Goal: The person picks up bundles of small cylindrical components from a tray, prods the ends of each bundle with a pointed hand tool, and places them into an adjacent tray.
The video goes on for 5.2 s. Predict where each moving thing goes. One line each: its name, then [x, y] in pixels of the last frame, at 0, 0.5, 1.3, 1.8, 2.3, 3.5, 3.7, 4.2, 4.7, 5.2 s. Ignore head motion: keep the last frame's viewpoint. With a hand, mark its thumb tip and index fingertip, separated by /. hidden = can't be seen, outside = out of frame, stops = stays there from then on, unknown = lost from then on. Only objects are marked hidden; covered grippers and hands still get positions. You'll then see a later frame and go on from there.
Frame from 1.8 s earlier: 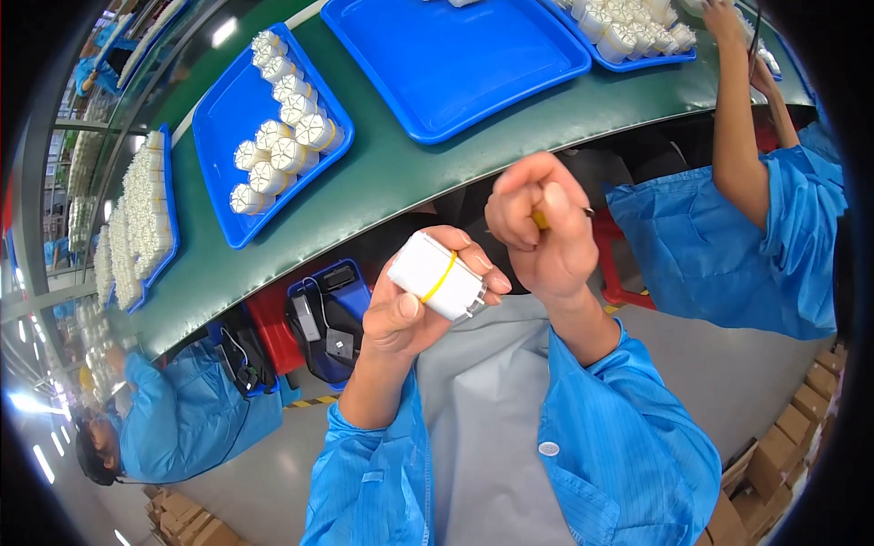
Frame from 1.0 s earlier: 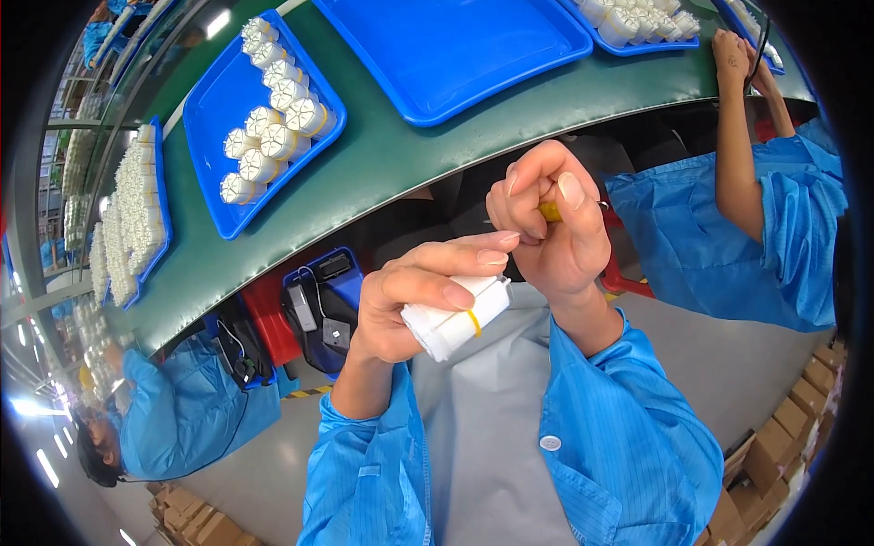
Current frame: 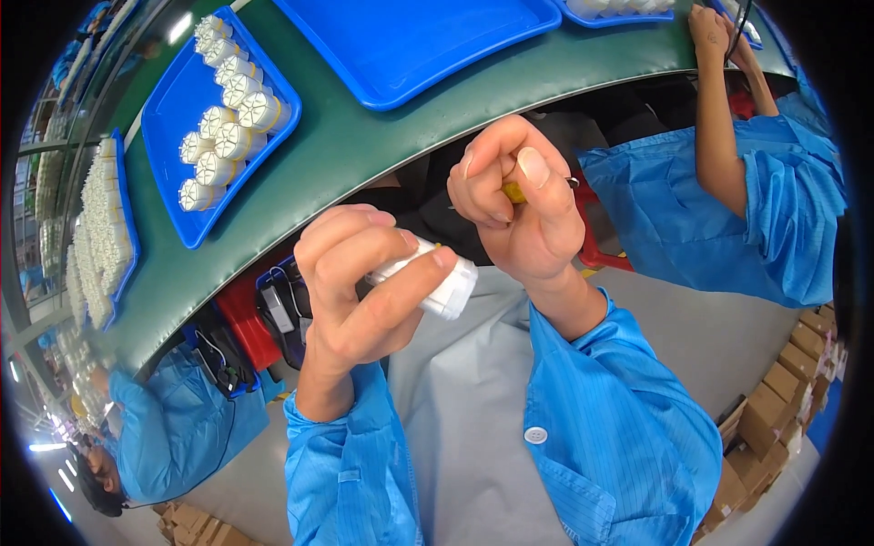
yellow-handled pointed tool: [513, 192] [511, 188] [528, 215] [513, 196] [524, 214] [482, 206] [465, 208] outside outside [399, 186]
white component bundle with yellow band: [426, 273] [394, 246] [395, 248] [400, 245] [405, 249] [192, 220] stops
white component bundle with yellow band: hidden hidden hidden hidden hidden outside outside outside outside [316, 242]
left hand: [436, 263]/[449, 257] [410, 256]/[394, 199] [413, 259]/[408, 211] [420, 251]/[411, 206] [378, 232]/[429, 204] [206, 216]/[187, 195] [209, 216]/[187, 191] [203, 226]/[161, 220] [275, 291]/[255, 285] [376, 287]/[314, 248]
right hand: [528, 160]/[471, 172] [532, 153]/[472, 164] [670, 177]/[577, 241] [585, 122]/[532, 211] [633, 157]/[557, 233] [526, 143]/[507, 201] [483, 146]/[482, 196] outside outside [372, 209]/[351, 164]

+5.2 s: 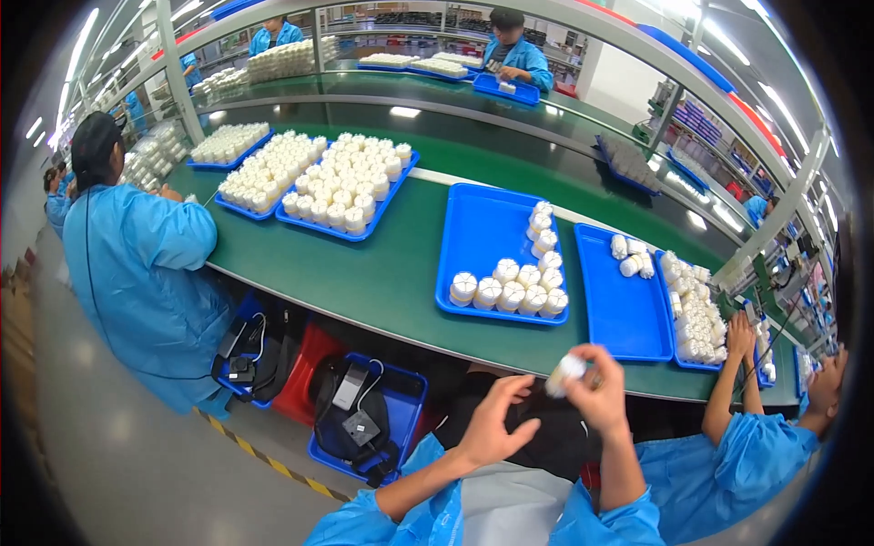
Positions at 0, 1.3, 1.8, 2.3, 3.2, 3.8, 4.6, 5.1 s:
yellow-handled pointed tool: [587, 382] [610, 440] [627, 433] [628, 419] [630, 411] [626, 409] [626, 408] [633, 405]
white component bundle with yellow band: [567, 374] [542, 430] [583, 419] [600, 408] [595, 426] [577, 408] [560, 401] [564, 405]
left hand: [535, 422]/[531, 377] [541, 434]/[544, 420] [550, 420]/[575, 404] [571, 433]/[590, 410] [584, 425]/[606, 417] [563, 416]/[596, 399] [567, 414]/[568, 383] [570, 399]/[571, 395]
right hand: [565, 383]/[573, 357] [657, 427]/[607, 449] [674, 430]/[629, 447] [670, 413]/[633, 431] [664, 403]/[633, 423] [664, 400]/[631, 420] [669, 398]/[634, 420] [679, 401]/[642, 419]

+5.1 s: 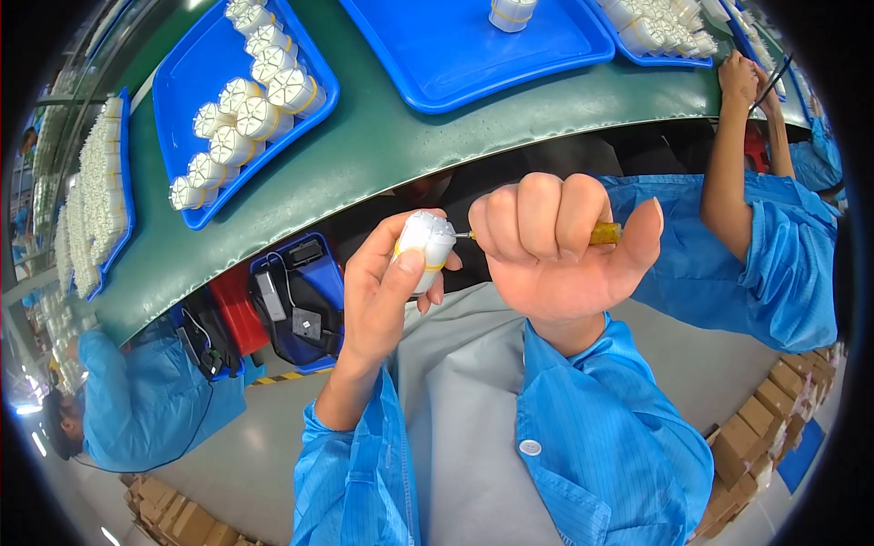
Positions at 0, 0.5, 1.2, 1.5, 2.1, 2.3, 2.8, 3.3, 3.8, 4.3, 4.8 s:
yellow-handled pointed tool: [546, 233] [543, 230] [530, 217] [531, 217] [555, 22] [506, 20] [406, 149] [418, 210] [470, 202] [482, 198] [485, 199]
white component bundle with yellow band: [422, 250] [401, 254] [345, 254] [143, 160] [193, 153] stops
white component bundle with yellow band: [512, 11] [512, 11] [512, 11] [512, 11] [517, 2] [498, 13] [397, 132] [369, 171] [359, 196] [397, 257] [429, 263]
left hand: [416, 249]/[437, 216] [357, 229]/[438, 228] [290, 266]/[366, 199] [149, 155]/[138, 133] [154, 159]/[138, 144] [180, 209]/[162, 184] [313, 207]/[299, 177] [360, 206]/[345, 133] [320, 228]/[361, 152] [431, 301]/[374, 247] [449, 256]/[446, 257]
right hand: [669, 204]/[578, 263] [665, 198]/[578, 257] [634, 175]/[562, 236] [615, 171]/[556, 232] outside [486, 21]/outside [387, 148]/[372, 108] [406, 144]/[371, 171] [490, 139]/[463, 191] [504, 143]/[476, 197] unknown

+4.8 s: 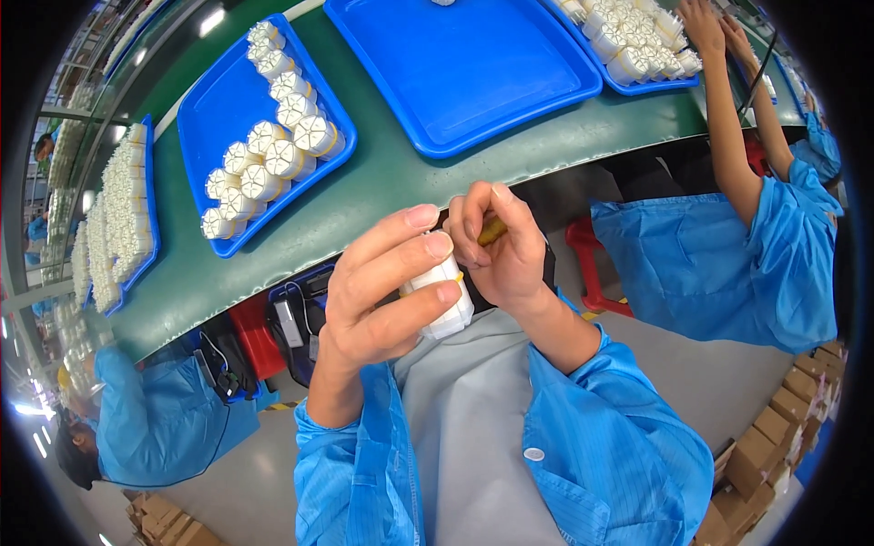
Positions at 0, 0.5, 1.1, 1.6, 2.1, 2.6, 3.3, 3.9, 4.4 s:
yellow-handled pointed tool: [487, 234] [490, 234] [491, 235] [512, 233] [517, 232] [522, 230] [517, 231] [508, 229] [524, 226]
white component bundle with yellow band: [440, 291] [424, 266] [389, 242] [403, 246] [407, 253] [390, 297] [454, 297] [259, 184] [266, 113]
left hand: [456, 284]/[453, 284] [418, 269]/[441, 243] [411, 258]/[387, 213] [404, 254]/[409, 219] [368, 240]/[434, 221] [348, 332]/[395, 248] [455, 299]/[450, 297] [281, 192]/[241, 162] [280, 103]/[268, 105]

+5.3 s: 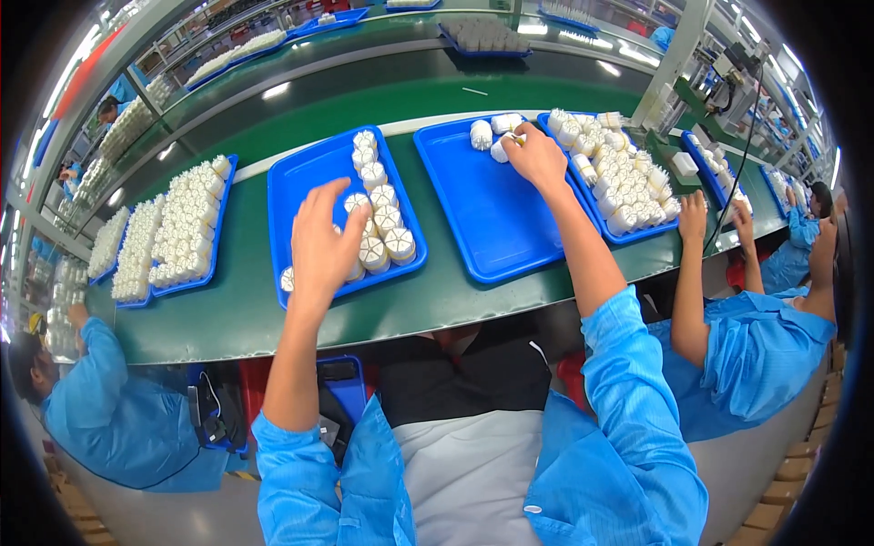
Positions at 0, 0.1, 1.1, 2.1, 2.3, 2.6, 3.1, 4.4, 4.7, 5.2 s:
yellow-handled pointed tool: [519, 139] [512, 133] [494, 313] [508, 335] [505, 331] [520, 321] [521, 320] hidden [551, 336] [559, 374]
white component bundle with yellow band: [505, 147] [505, 148] [459, 294] [454, 329] [455, 341] [452, 339] [448, 346] [476, 380] [471, 375] [475, 368]
left hand: [365, 208]/[346, 182] [375, 234]/[361, 207] [462, 294]/[456, 275] [441, 324]/[443, 309] [466, 355]/[453, 316] [468, 351]/[460, 323] [446, 348]/[467, 327] [492, 388]/[492, 374] [470, 368]/[486, 354] [468, 370]/[490, 334]
right hand: [505, 137]/[520, 137] [499, 133]/[517, 130] [474, 311]/[474, 280] [467, 348]/[470, 309] [466, 346]/[468, 322] [491, 319]/[480, 316] [497, 315]/[482, 328] unknown

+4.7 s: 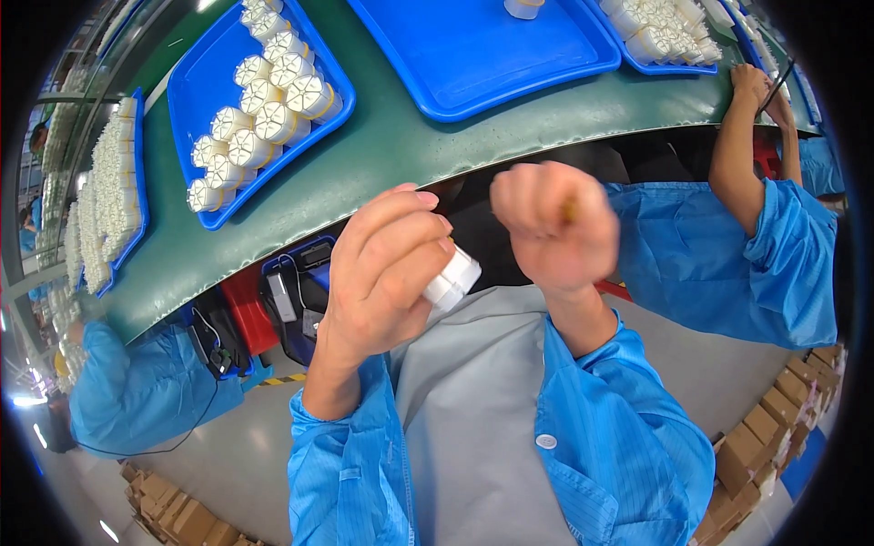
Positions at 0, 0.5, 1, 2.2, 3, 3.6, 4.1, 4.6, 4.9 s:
yellow-handled pointed tool: [560, 210] [573, 287] [548, 283] [540, 252] [522, 208] [533, 212] [534, 210] [533, 214] [561, 196]
white component bundle with yellow band: [440, 273] [447, 258] [446, 252] [433, 245] [424, 240] [410, 236] [404, 242] [180, 125] [239, 88]
left hand: [440, 259]/[454, 247] [442, 257]/[459, 210] [442, 252]/[453, 210] [449, 252]/[441, 204] [449, 249]/[429, 207] [389, 229]/[435, 212] [372, 259]/[415, 190] [185, 121]/[182, 96] [242, 80]/[236, 71]
right hand: [581, 194]/[550, 233] [717, 335]/[615, 324] [681, 345]/[580, 327] [653, 243]/[580, 287] [595, 147]/[565, 217] [617, 159]/[578, 226] [610, 158]/[576, 222] [595, 161]/[570, 223] [612, 146]/[590, 198]

